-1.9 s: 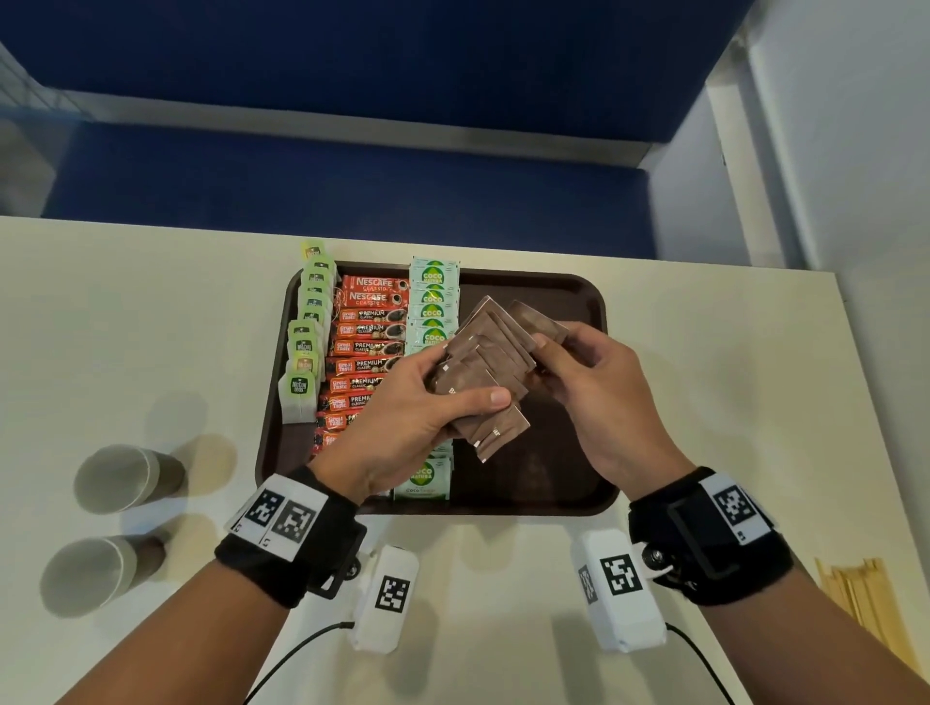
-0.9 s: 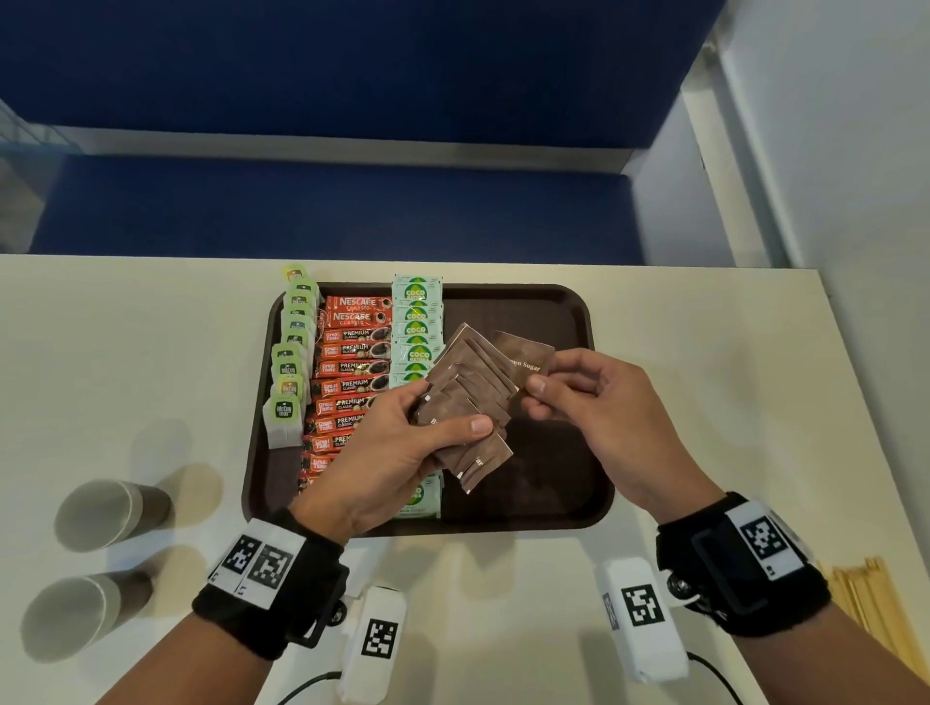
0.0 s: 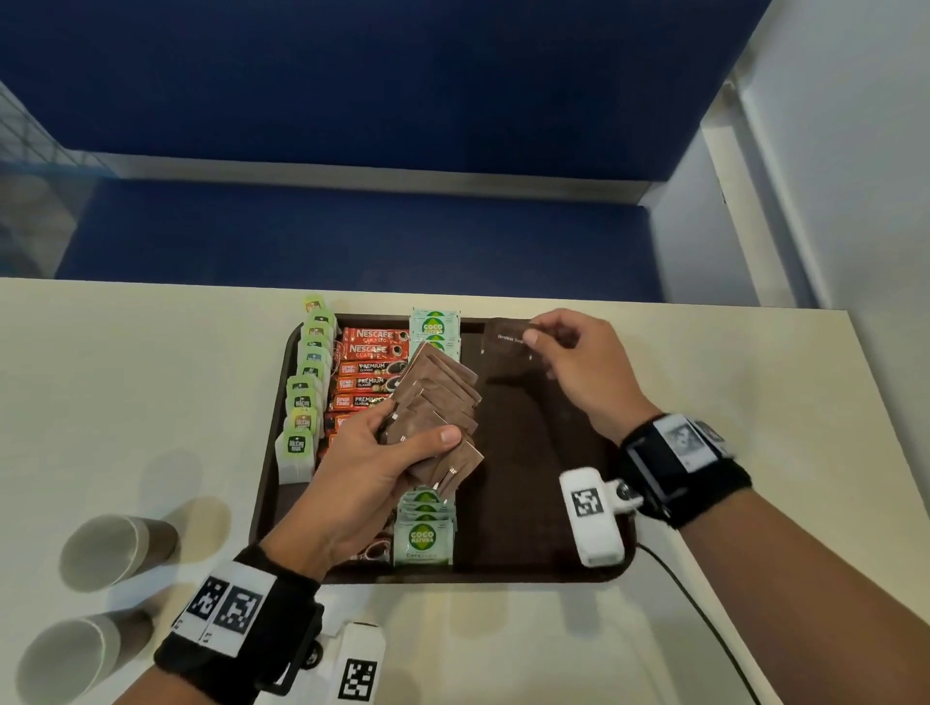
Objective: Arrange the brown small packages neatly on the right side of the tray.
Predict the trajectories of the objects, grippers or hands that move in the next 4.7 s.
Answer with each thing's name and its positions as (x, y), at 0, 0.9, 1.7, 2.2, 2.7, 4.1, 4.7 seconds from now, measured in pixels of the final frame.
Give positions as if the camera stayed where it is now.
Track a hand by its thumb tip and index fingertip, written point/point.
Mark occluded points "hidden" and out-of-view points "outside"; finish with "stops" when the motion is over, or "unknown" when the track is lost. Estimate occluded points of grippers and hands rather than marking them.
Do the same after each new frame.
stack of brown sugar packets: (434, 407) (409, 398) (446, 373) (434, 369) (415, 373) (404, 381) (444, 365)
brown sugar packet: (507, 339) (482, 323) (475, 306) stops
brown sugar packet: hidden hidden (481, 418) (474, 421) (490, 397) (484, 332) (477, 325)
left hand: (449, 434)/(448, 402) (420, 422)/(422, 391) (467, 401)/(464, 378) (454, 391)/(449, 369) (433, 391)/(433, 369) (424, 395)/(422, 373) (457, 371)/(466, 364)
right hand: (530, 332)/(525, 330) (503, 314)/(505, 312) (457, 441)/(491, 409) (475, 418)/(480, 416) (516, 395)/(517, 397) (500, 329)/(522, 320) (484, 422)/(494, 378)

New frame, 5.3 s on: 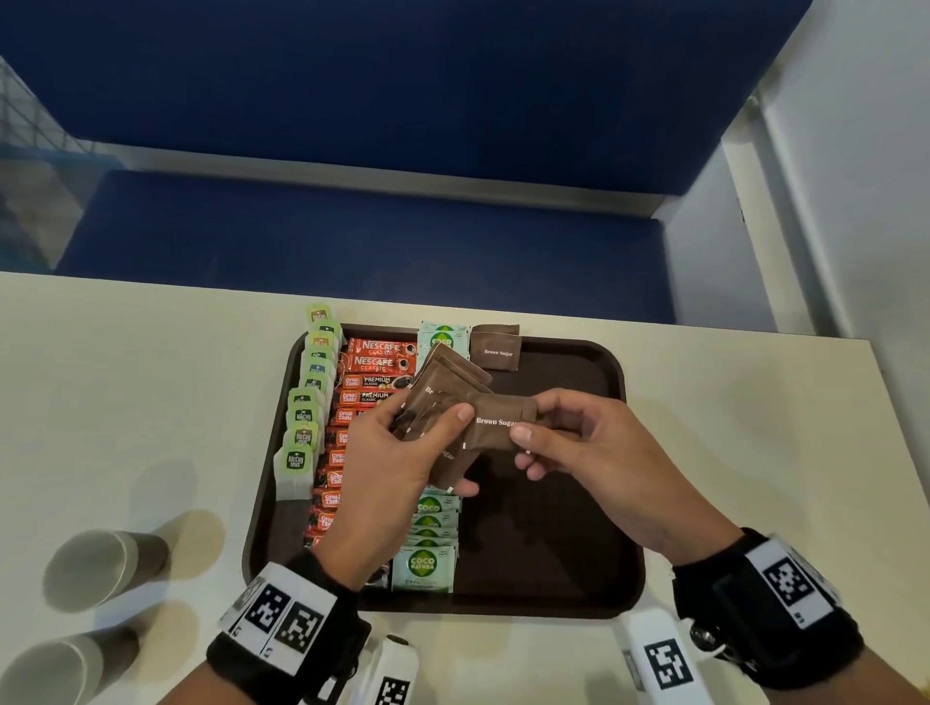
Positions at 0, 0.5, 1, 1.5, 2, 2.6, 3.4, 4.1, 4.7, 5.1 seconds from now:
stack of brown sugar packets: (440, 400) (417, 406) (417, 401) (418, 398) (438, 388) (429, 385) (390, 388) (395, 387) (414, 389) (418, 391)
brown sugar packet: (500, 422) (510, 360) (497, 360) (493, 361) (493, 361) (493, 361) hidden hidden hidden hidden
brown sugar packet: hidden hidden hidden hidden (455, 430) (455, 433) (499, 373) (493, 373) stops
left hand: (463, 413)/(458, 392) (430, 415)/(427, 395) (431, 409)/(432, 391) (432, 404)/(433, 388) (449, 392)/(455, 379) (438, 393)/(438, 377) (396, 390)/(401, 378) (402, 387)/(407, 377) (425, 389)/(430, 381) (430, 389)/(433, 380)
right hand: (518, 433)/(511, 421) (527, 372)/(525, 364) (513, 365)/(524, 355) (513, 359)/(535, 349) (457, 444)/(481, 405) (482, 427)/(486, 420) (522, 366)/(522, 360) (515, 367)/(529, 352) (452, 410)/(479, 390) (485, 421)/(491, 409)

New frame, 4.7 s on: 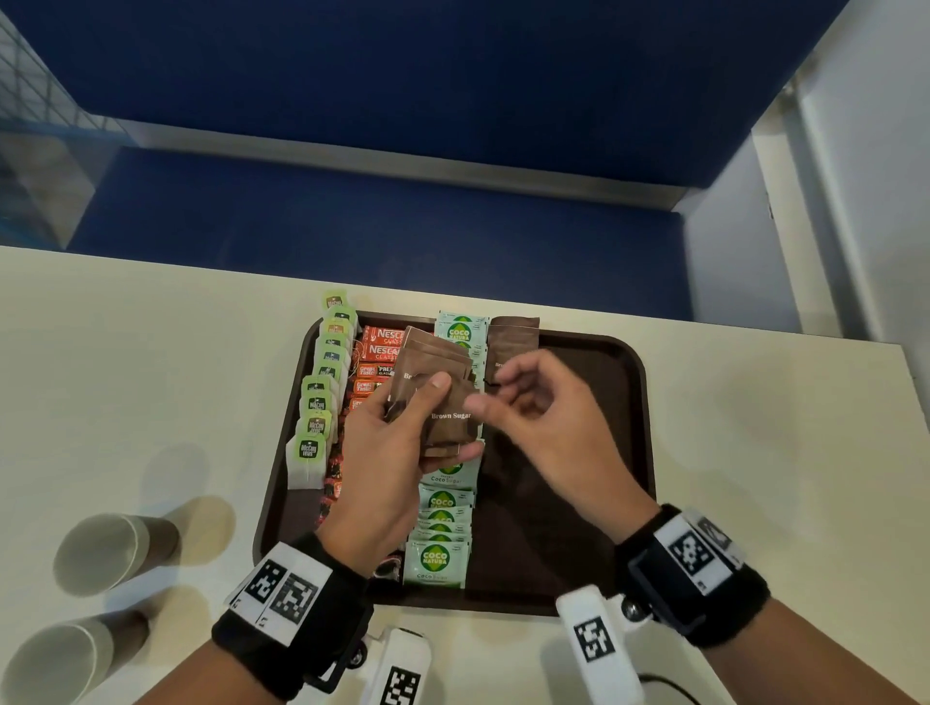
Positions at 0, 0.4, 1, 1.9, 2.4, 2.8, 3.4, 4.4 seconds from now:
brown sugar packet: hidden (506, 412) (521, 379) (512, 377) hidden hidden hidden hidden
brown sugar packet: hidden hidden hidden hidden (485, 397) (540, 381) (511, 391) hidden
left hand: (444, 382)/(449, 373) (450, 382)/(452, 372) (434, 387)/(437, 377) (434, 381)/(438, 372) (459, 377)/(467, 369) (420, 373)/(435, 365) (417, 375)/(430, 363) (438, 387)/(450, 374)
right hand: (472, 404)/(499, 385) (505, 417)/(511, 405) (515, 386)/(527, 372) (516, 378)/(530, 351) (475, 412)/(501, 380) (542, 384)/(534, 373) (511, 395)/(538, 364) (518, 391)/(523, 371)

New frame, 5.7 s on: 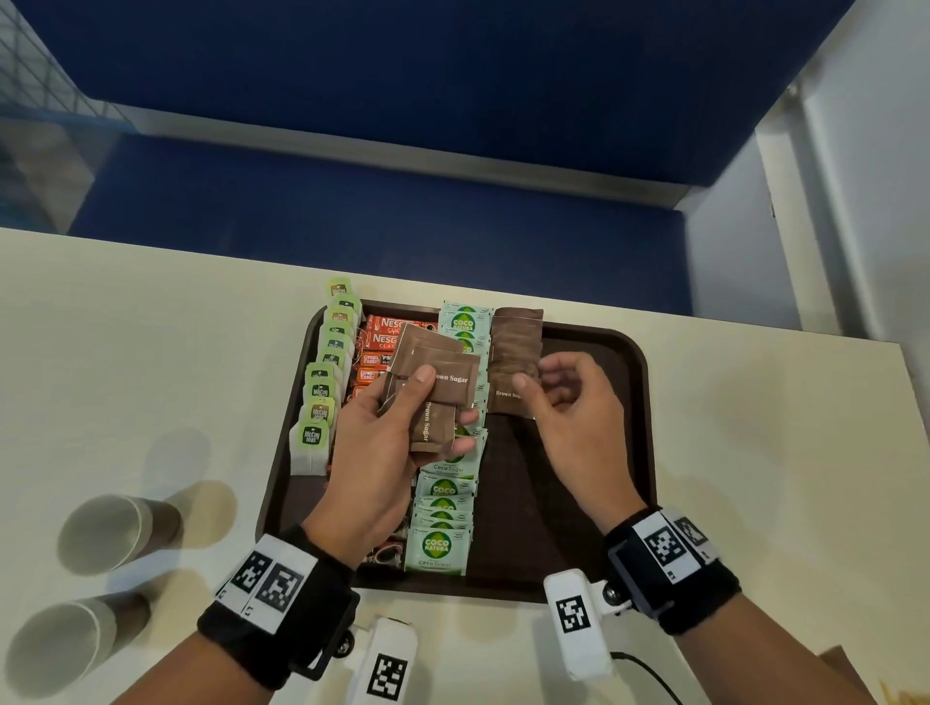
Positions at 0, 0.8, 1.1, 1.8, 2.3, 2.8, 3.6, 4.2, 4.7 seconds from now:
stack of brown sugar packets: (433, 384) (429, 389) (430, 390) (442, 398) (436, 400) (435, 404) (455, 410) (457, 412) (418, 402)
brown sugar packet: (450, 378) (528, 412) (523, 413) (508, 415) (508, 415) hidden hidden hidden hidden
brown sugar packet: hidden (430, 360) (433, 363) (446, 366) (532, 391) (511, 426) hidden hidden hidden
brown sugar packet: hidden hidden hidden hidden hidden hidden (484, 419) (508, 428) (533, 425)
left hand: (429, 374)/(443, 362) (428, 379)/(440, 365) (430, 379)/(442, 368) (445, 383)/(456, 371) (449, 391)/(454, 375) (446, 394)/(451, 379) (458, 392)/(476, 389) (479, 423)/(475, 393) (437, 402)/(436, 387)
right hand: (519, 377)/(541, 367) (528, 415)/(537, 406) (521, 416)/(548, 393) (510, 387)/(533, 379) (554, 386)/(555, 382) (519, 420)/(537, 401) (480, 431)/(503, 388) (510, 417)/(526, 385) (554, 424)/(541, 412)

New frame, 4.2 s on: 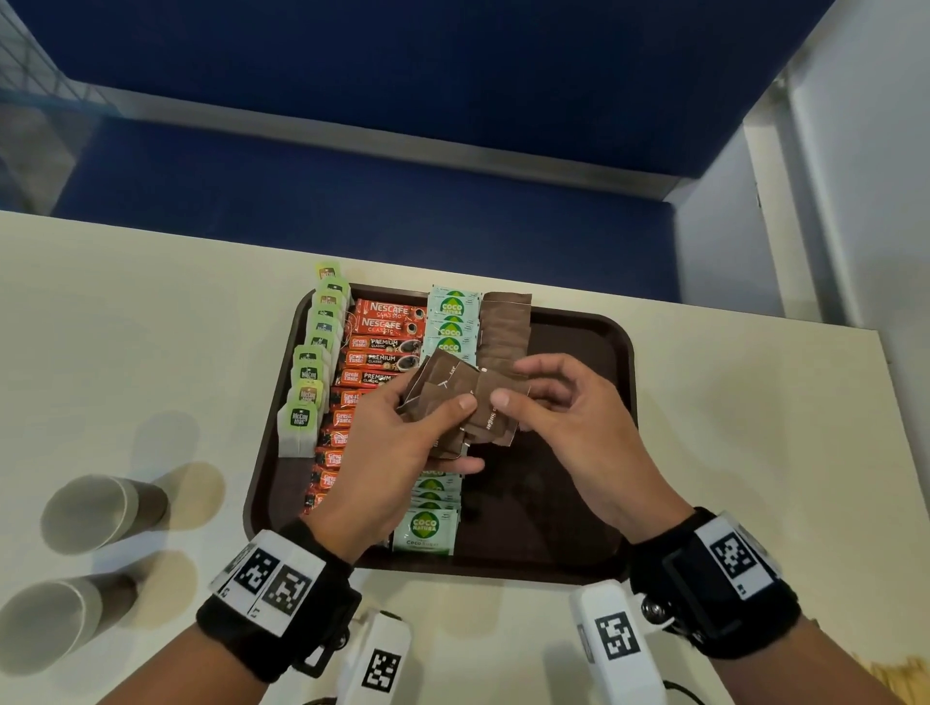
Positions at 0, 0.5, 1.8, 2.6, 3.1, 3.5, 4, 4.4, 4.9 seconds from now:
stack of brown sugar packets: (445, 392) (406, 383) (437, 387) (410, 386) (412, 394) (412, 393) (457, 410) (450, 413) (445, 418)
brown sugar packet: (496, 407) (521, 407) hidden hidden hidden hidden hidden hidden hidden
brown sugar packet: hidden hidden (478, 402) (505, 443) (495, 448) (497, 443) hidden hidden hidden
left hand: (467, 402)/(463, 374) (425, 382)/(424, 368) (464, 396)/(459, 375) (437, 388)/(430, 371) (441, 396)/(434, 377) (443, 394)/(437, 375) (476, 397)/(486, 395) (488, 446)/(481, 405) (485, 477)/(483, 411)
right hand: (496, 396)/(513, 366) (541, 405)/(528, 394) (500, 397)/(502, 395) (521, 455)/(518, 453) (515, 450)/(524, 456) (511, 440)/(527, 444) (468, 444)/(499, 415) (514, 426)/(506, 428) (524, 429)/(513, 431)

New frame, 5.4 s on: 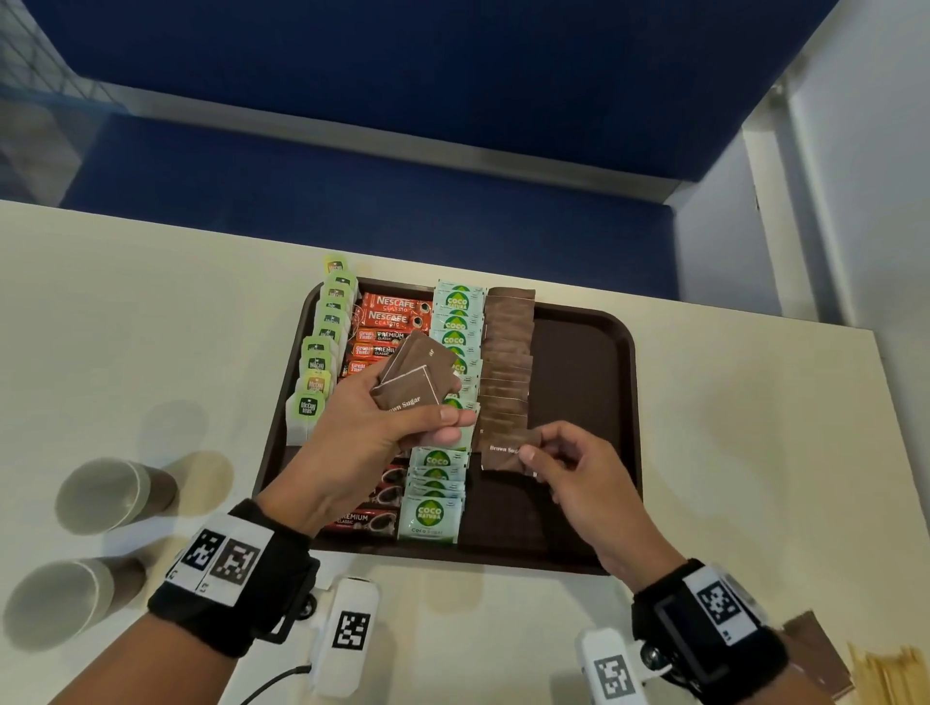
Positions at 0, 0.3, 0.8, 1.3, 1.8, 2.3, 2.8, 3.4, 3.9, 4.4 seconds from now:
stack of brown sugar packets: (417, 375) (416, 375) (416, 380) (460, 416) (453, 403) (427, 398) (418, 398) (438, 405) (418, 393) (421, 398)
brown sugar packet: (407, 392) (406, 394) (406, 397) (463, 440) (477, 440) (520, 435) (498, 469) (493, 481) hidden hidden
brown sugar packet: hidden hidden hidden hidden hidden hidden hidden (465, 437) (501, 465) (495, 487)
left hand: (457, 419)/(451, 375) (456, 419)/(450, 377) (452, 419)/(449, 382) (479, 426)/(484, 392) (467, 418)/(473, 392) (435, 401)/(438, 387) (427, 398)/(430, 384) (455, 417)/(455, 394) (436, 402)/(435, 385) (439, 407)/(440, 390)
right hand: (526, 448)/(521, 445) (515, 450)/(520, 446) (506, 448)/(531, 443) (491, 397)/(502, 379) (484, 429)/(501, 395) (529, 430)/(532, 402) (505, 470)/(513, 444) (482, 433)/(497, 403) (525, 464)/(524, 459) (510, 484)/(522, 484)

